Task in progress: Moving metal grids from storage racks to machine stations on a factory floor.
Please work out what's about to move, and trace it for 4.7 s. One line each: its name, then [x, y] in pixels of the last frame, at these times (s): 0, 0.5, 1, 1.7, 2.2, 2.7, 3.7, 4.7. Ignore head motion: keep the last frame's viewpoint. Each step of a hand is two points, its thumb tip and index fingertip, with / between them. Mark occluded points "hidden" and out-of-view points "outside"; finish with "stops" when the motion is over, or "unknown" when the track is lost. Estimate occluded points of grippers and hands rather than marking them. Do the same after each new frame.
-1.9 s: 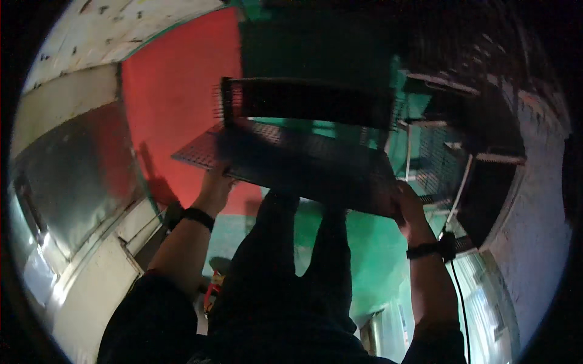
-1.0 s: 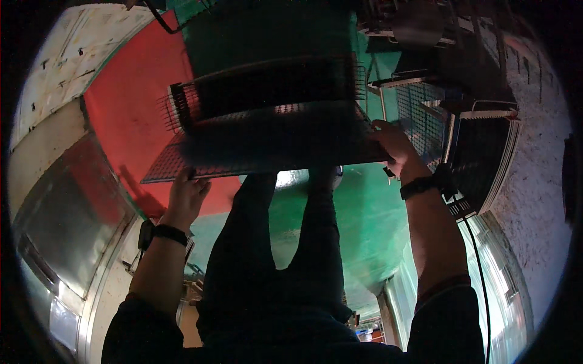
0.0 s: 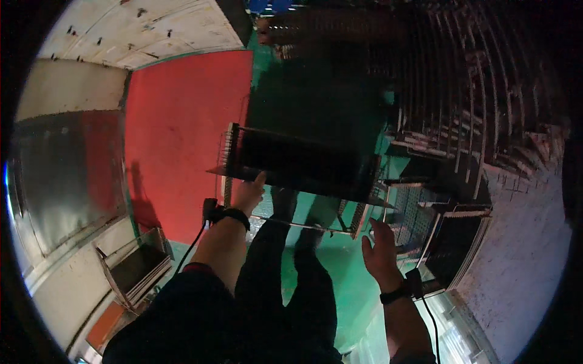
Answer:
steel door with window and paper notice: [50, 177] [50, 177] [50, 177] [50, 177] [21, 196] hidden [55, 294] [69, 329]
left hand: [264, 173]/[261, 184] [231, 258]/[229, 252] [140, 256]/[143, 247] [129, 288]/[133, 286] [138, 281]/[149, 280] [122, 259]/[128, 255] [49, 209]/[49, 205] [55, 236]/[56, 242]
right hand: [366, 238]/[373, 220] [362, 262]/[360, 248] [168, 193]/[178, 178] unknown

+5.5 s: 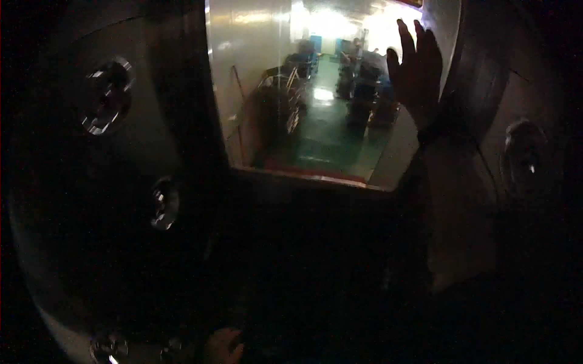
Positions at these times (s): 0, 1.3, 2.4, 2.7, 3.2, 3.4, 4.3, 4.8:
dark steel door with window: [310, 196] [310, 53] hidden hidden hidden hidden hidden hidden
left hand: [244, 348]/[237, 332] [307, 121]/[306, 118] [322, 88]/[321, 90] unknown
right hand: [392, 48]/[400, 19] [318, 99]/[311, 91] [360, 105]/[360, 105] [353, 103]/[353, 105] [343, 88]/[343, 89] [331, 73]/[330, 73] [336, 62]/[335, 63] [341, 60]/[341, 60]

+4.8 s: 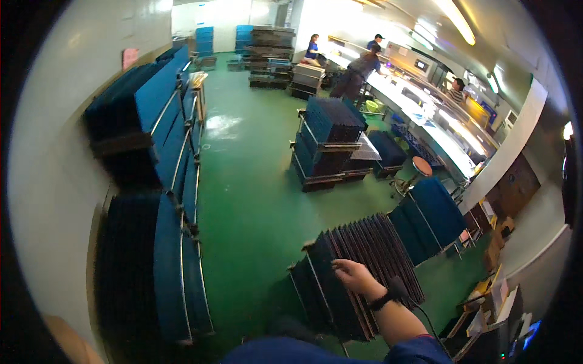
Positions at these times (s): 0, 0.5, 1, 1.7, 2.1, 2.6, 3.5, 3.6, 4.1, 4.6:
right hand: [337, 272]/[334, 263] [281, 157]/[280, 152] [297, 158]/[299, 162] [279, 91]/[280, 92] [292, 107]/[295, 111] [281, 72]/[282, 73] [292, 73]/[293, 74] [291, 68]/[292, 70] [273, 67]/[274, 69] [239, 56]/[239, 58]

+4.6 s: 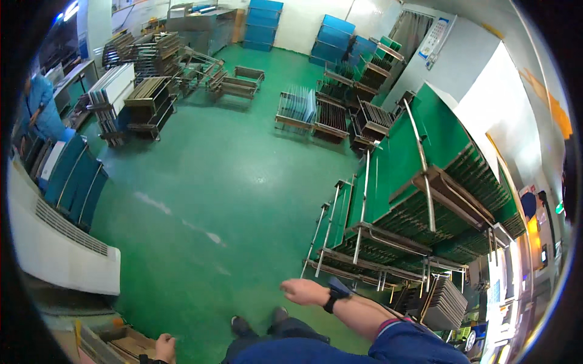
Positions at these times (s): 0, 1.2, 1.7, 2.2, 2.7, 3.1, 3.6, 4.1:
left hand: [174, 339]/[172, 335] [167, 130]/[166, 131] [198, 124]/[194, 127] [190, 167]/[185, 173] [158, 155]/[156, 160] [131, 173]/[131, 180] [117, 142]/[116, 150] [90, 178]/[92, 186]
right hand: [289, 293]/[286, 287] [283, 204]/[286, 205] [307, 126]/[308, 128] [267, 137]/[266, 141] [240, 111]/[241, 112] [214, 104]/[215, 106] [146, 94]/[147, 95] [140, 110]/[140, 112]

